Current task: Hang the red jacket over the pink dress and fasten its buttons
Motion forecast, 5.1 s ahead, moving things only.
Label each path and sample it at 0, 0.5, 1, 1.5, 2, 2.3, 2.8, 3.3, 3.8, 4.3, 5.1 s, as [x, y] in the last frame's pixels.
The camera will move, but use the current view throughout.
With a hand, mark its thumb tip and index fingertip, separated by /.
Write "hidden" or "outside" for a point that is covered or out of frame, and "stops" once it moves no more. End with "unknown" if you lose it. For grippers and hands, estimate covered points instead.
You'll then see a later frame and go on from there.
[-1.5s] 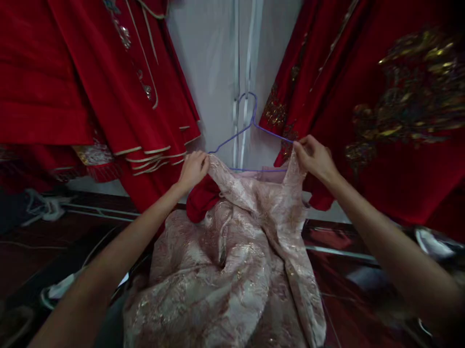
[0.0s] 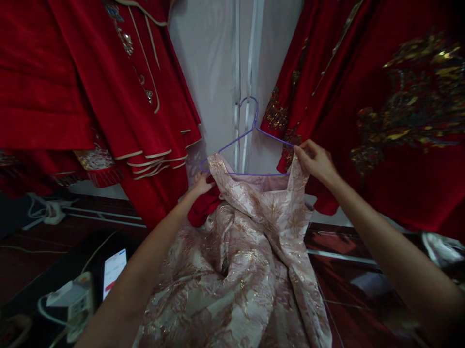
red jacket with flower buttons: [203, 205] [195, 192] [212, 183] [214, 189] [220, 171] [241, 159] [257, 161] [254, 164] [252, 160] [252, 162] [250, 184]
pink brocade dress: [243, 263] [239, 267] [237, 281] [231, 284] stops
left hand: [215, 182]/[211, 174] [187, 158]/[186, 161] [256, 149]/[249, 156] [230, 174]/[228, 178] [215, 169]/[211, 170] [198, 164]/[196, 153] [198, 165]/[200, 152] [222, 172]/[221, 170] [223, 175]/[222, 174] [225, 177]/[225, 176] [254, 181]/[252, 178]
right hand: [295, 148]/[298, 154] [295, 148]/[299, 153] [291, 155]/[303, 161] [267, 166]/[271, 169] [251, 168]/[252, 169] [279, 141]/[280, 133] [342, 142]/[346, 130] [315, 180]/[308, 163] [291, 185]/[296, 160] [294, 168]/[297, 156] [256, 181]/[260, 177]

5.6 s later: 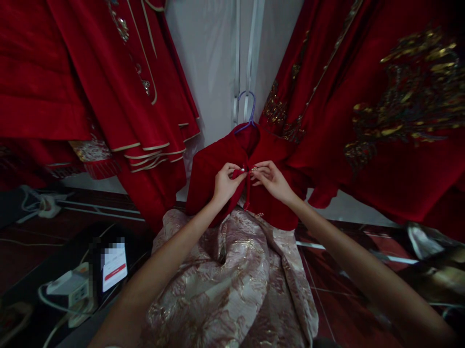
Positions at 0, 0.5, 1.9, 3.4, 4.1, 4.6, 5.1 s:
left hand: [246, 174]/[241, 170] [251, 180]/[251, 176] [252, 179]/[250, 179] [232, 178]/[240, 183] [220, 183]/[221, 187] [227, 190]/[226, 186] [226, 191]/[226, 190]
right hand: [256, 174]/[258, 168] [253, 172]/[255, 170] [253, 178]/[259, 171] [252, 209]/[253, 194] [231, 193]/[228, 190] [229, 189]/[225, 187] [232, 190]/[231, 183]

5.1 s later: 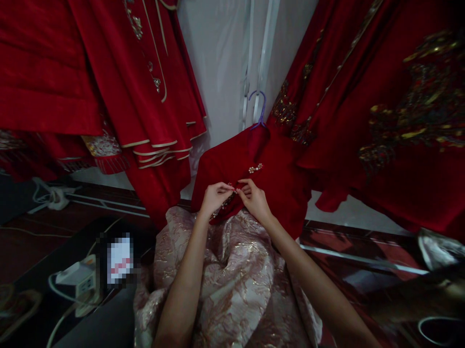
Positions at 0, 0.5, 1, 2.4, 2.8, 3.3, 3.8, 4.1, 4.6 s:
left hand: [233, 190]/[233, 189] [235, 190]/[233, 187] [234, 191]/[234, 185] [232, 219]/[235, 214] [234, 216]/[234, 215] [232, 215]/[234, 214] [223, 207]/[228, 205] [229, 212]/[232, 209] [240, 215]/[234, 211]
right hand: [240, 189]/[238, 182] [240, 188]/[239, 184] [239, 188]/[238, 187] [249, 215]/[254, 214] [238, 214]/[241, 214] [240, 213]/[241, 212] [247, 204]/[250, 203] [244, 209]/[247, 205] [240, 213]/[243, 210]

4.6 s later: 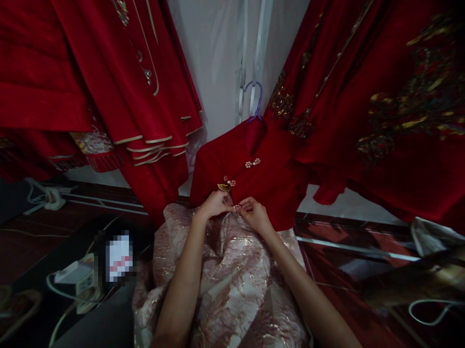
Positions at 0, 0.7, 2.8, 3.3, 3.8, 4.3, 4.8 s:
red jacket with flower buttons: [248, 172] [248, 172] [251, 149] [252, 150] [247, 163] [204, 196] [204, 196]
pink brocade dress: [231, 268] [231, 268] [231, 268] [231, 268] [242, 255] [242, 253] [237, 256]
left hand: [237, 210]/[231, 206] [230, 183]/[232, 184] unknown
right hand: [238, 208]/[240, 205] [252, 219]/[253, 214] [270, 157]/[287, 145] [295, 134]/[302, 144] [306, 142]/[308, 152] [321, 137]/[319, 138] [296, 183]/[296, 186]

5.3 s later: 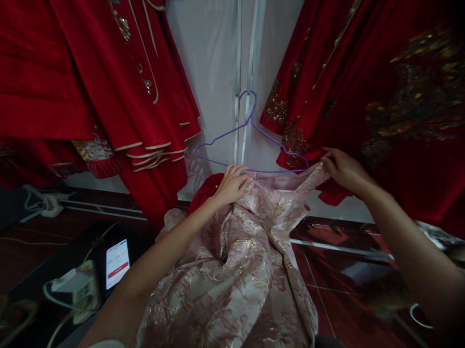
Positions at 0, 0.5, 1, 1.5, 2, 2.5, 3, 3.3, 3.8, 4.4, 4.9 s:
red jacket with flower buttons: [206, 191] [206, 191] [206, 191] [206, 191] [206, 191] [206, 191] [206, 191] [203, 203] [193, 175] [217, 180] [210, 179]
left hand: [251, 181]/[251, 184] [258, 179]/[262, 181] [204, 157]/[204, 164] [199, 160]/[201, 165] [201, 160]/[202, 166] [212, 148]/[211, 156] [204, 156]/[208, 162] [215, 187]/[213, 181] [198, 129]/[197, 137] [235, 147]/[232, 151] [230, 151]/[227, 156]
right hand: [322, 159]/[323, 161] [304, 141]/[302, 142] [298, 137]/[297, 136] [298, 137]/[297, 136] [297, 137]/[296, 138] [294, 139]/[292, 139] [288, 138]/[286, 143] [288, 137]/[287, 143] [286, 139]/[286, 145] [270, 154]/[275, 156] [245, 154]/[246, 165]

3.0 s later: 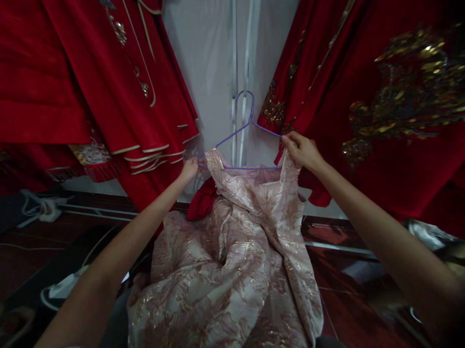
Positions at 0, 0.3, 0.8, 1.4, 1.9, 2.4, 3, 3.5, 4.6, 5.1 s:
red jacket with flower buttons: [202, 201] [202, 205] [191, 177] [213, 182] [207, 181] [212, 179] [227, 164] [241, 163] [241, 167] [239, 167]
left hand: [202, 158]/[206, 163] [213, 189]/[211, 182] [195, 131]/[194, 140] [232, 149]/[230, 153] [228, 153]/[225, 158] [227, 154]/[226, 158] [229, 153]/[224, 158] [231, 157]/[225, 160] [233, 160]/[228, 162] [229, 161]/[226, 163]
right hand: [284, 139]/[283, 143] [285, 138]/[284, 144] [283, 139]/[283, 146] [268, 155]/[273, 156] [242, 155]/[244, 166] [244, 161]/[247, 168] [278, 140]/[277, 134] [316, 139]/[322, 139] unknown

